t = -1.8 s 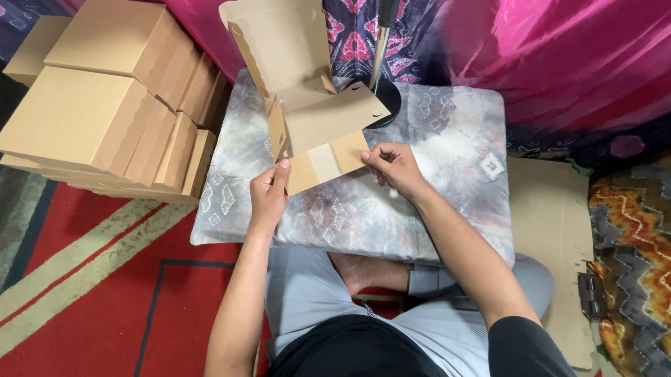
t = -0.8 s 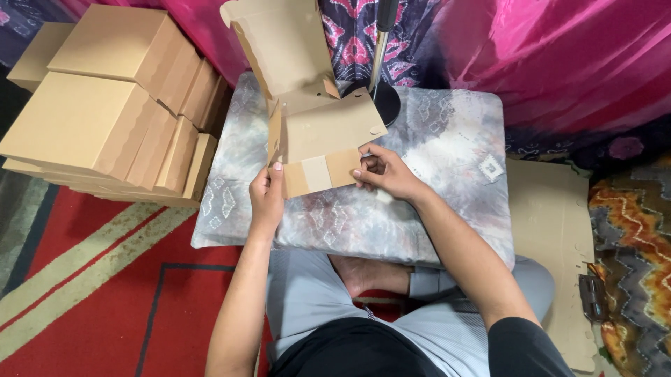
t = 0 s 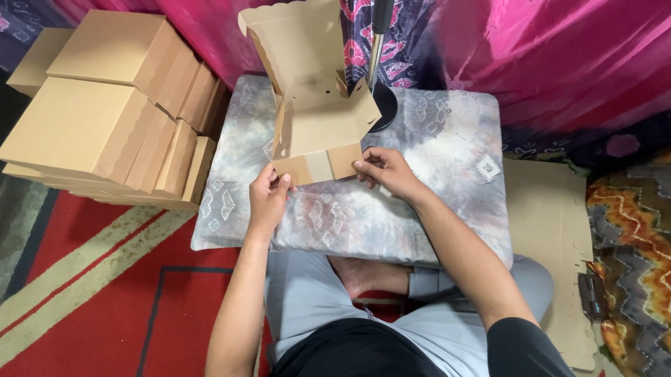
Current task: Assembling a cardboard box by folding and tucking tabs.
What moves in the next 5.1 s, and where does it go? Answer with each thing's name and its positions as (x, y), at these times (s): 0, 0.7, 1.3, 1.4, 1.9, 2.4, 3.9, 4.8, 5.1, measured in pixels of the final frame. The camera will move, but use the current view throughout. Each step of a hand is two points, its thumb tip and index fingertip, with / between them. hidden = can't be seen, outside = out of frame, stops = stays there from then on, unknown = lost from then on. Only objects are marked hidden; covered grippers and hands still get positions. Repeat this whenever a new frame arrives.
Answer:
left hand: (286, 178)/(285, 159) (286, 167)/(291, 192) (289, 167)/(297, 187) (289, 168)/(293, 179) (297, 174)/(293, 190) (288, 167)/(289, 179) (289, 167)/(292, 188) stops
right hand: (356, 164)/(356, 168) (359, 156)/(363, 165) (365, 152)/(359, 147) (366, 152)/(359, 153) (359, 156)/(362, 162) (352, 176)/(358, 176) (362, 154)/(367, 173) (366, 150)/(367, 162) (366, 148)/(371, 169)

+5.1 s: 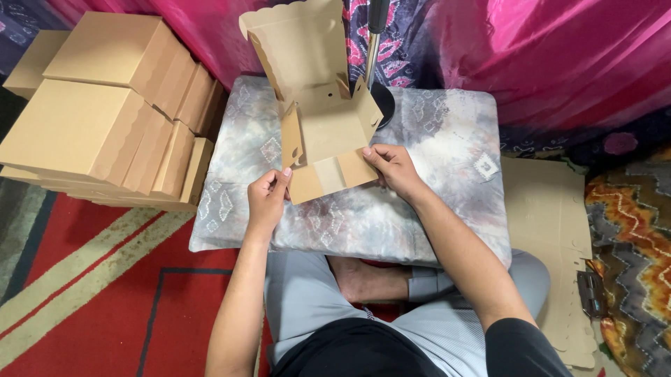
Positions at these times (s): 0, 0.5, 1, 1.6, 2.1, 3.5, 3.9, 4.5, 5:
left hand: (289, 169)/(292, 188) (285, 167)/(287, 192) (295, 175)/(292, 198) (285, 167)/(287, 191) (295, 175)/(292, 191) (293, 171)/(293, 192) (288, 171)/(292, 181) (289, 170)/(292, 192) (291, 173)/(279, 152)
right hand: (364, 148)/(369, 169) (358, 158)/(369, 172) (363, 149)/(368, 165) (357, 163)/(354, 160) (365, 148)/(371, 166) (363, 151)/(372, 173) (360, 154)/(364, 163) (361, 154)/(364, 162) (358, 162)/(363, 125)

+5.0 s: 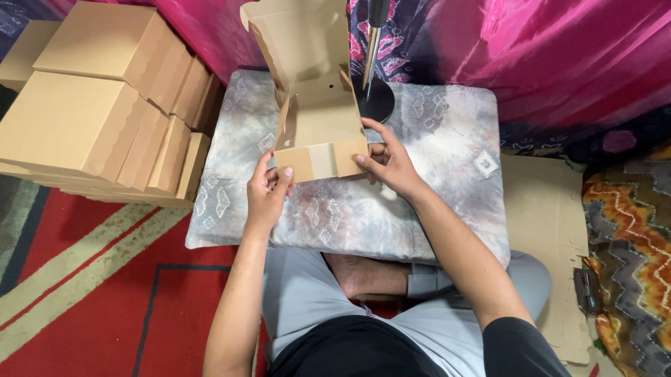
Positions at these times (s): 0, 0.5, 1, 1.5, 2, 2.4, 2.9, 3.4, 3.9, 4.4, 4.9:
unfolded brown cardboard box with scalloped lid: (318, 106) (315, 106) (312, 105) (314, 108) (314, 109) (309, 107) (304, 101) (303, 104) (305, 111) (300, 120) (301, 125)
left hand: (289, 169)/(277, 148) (278, 163)/(283, 155) (269, 159)/(287, 174) (276, 163)/(278, 164) (276, 168)/(276, 174) (289, 172)/(283, 182) (289, 167)/(281, 162) (291, 169)/(283, 162) (280, 166)/(283, 174) (278, 165)/(278, 154) (279, 168)/(279, 169)
right hand: (357, 158)/(363, 120) (363, 144)/(356, 137) (360, 151)/(362, 144) (359, 162)/(364, 128) (356, 181)/(350, 158) (353, 177)/(354, 162) (352, 163)/(356, 169) (358, 154)/(357, 159) (360, 157)/(356, 149) (356, 161)/(355, 164) (358, 160)/(354, 151)

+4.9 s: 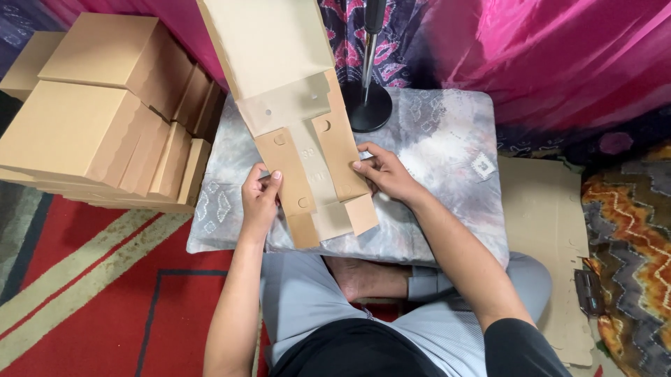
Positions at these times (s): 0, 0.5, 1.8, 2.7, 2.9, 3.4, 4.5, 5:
unfolded brown cardboard box with scalloped lid: (300, 130) (308, 138) (312, 155) (314, 157) (313, 158) (308, 156) (302, 124) (308, 109)
left hand: (279, 173)/(279, 173) (285, 174)/(282, 175) (287, 174)/(284, 178) (289, 174)/(289, 187) (286, 172)/(287, 184) (276, 169)/(280, 180) (276, 169)/(280, 177) (286, 173)/(289, 193)
right hand: (356, 164)/(352, 156) (355, 164)/(355, 155) (357, 159)/(360, 165) (358, 156)/(361, 167) (357, 158)/(361, 167) (344, 184)/(343, 174) (345, 177)/(352, 192) (354, 161)/(361, 179)

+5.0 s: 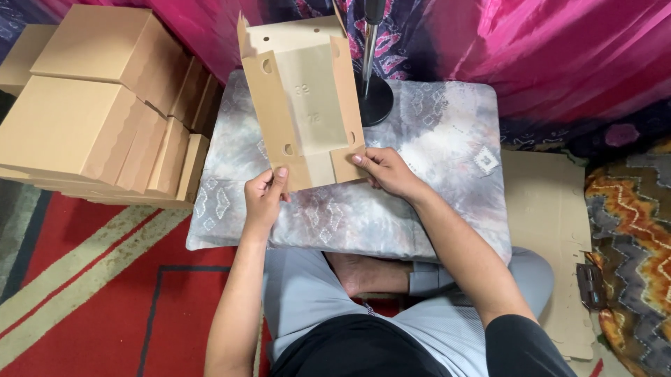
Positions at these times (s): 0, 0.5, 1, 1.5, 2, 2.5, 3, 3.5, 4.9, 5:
unfolded brown cardboard box with scalloped lid: (306, 103) (305, 101) (305, 96) (307, 96) (307, 96) (311, 101) (307, 109) (307, 107) (311, 116) (309, 116)
left hand: (285, 168)/(288, 189) (284, 167)/(287, 194) (284, 168)/(288, 191) (282, 166)/(287, 190) (284, 166)/(284, 196) (279, 165)/(285, 191) (276, 166)/(281, 190) (278, 168)/(278, 196) stops
right hand: (354, 156)/(361, 174) (351, 163)/(360, 188) (353, 158)/(361, 182) (353, 165)/(370, 183) (351, 169)/(373, 181) (347, 181)/(367, 189) (352, 164)/(367, 179) (354, 161)/(367, 177) (351, 173)/(368, 184) (348, 174)/(365, 184)

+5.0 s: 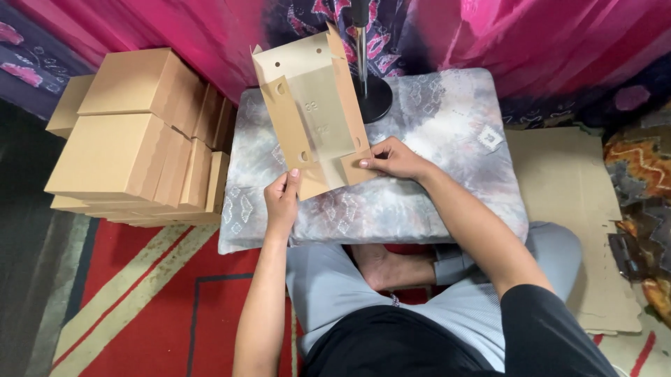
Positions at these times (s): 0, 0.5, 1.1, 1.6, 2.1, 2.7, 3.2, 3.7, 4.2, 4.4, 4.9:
unfolded brown cardboard box with scalloped lid: (315, 116) (324, 119) (319, 162) (319, 166) (343, 168) (348, 178) stops
left hand: (295, 170)/(297, 196) (299, 171)/(303, 195) (305, 221)/(307, 218) (345, 232)/(341, 226) (379, 255)/(371, 242) (351, 256)/(369, 261) (349, 247)/(360, 252) (325, 251)/(347, 249) (326, 247)/(341, 244) (327, 249)/(318, 230) (327, 250)/(309, 233)
right hand: (357, 165)/(374, 172) (370, 180)/(376, 190) (375, 222)/(373, 227) (384, 224)/(384, 232) (407, 226)/(405, 226) (420, 239)/(414, 234) (417, 234)/(416, 237) (421, 235)/(420, 239) (418, 237)/(423, 216) (415, 238)/(421, 217) (415, 238)/(422, 229)

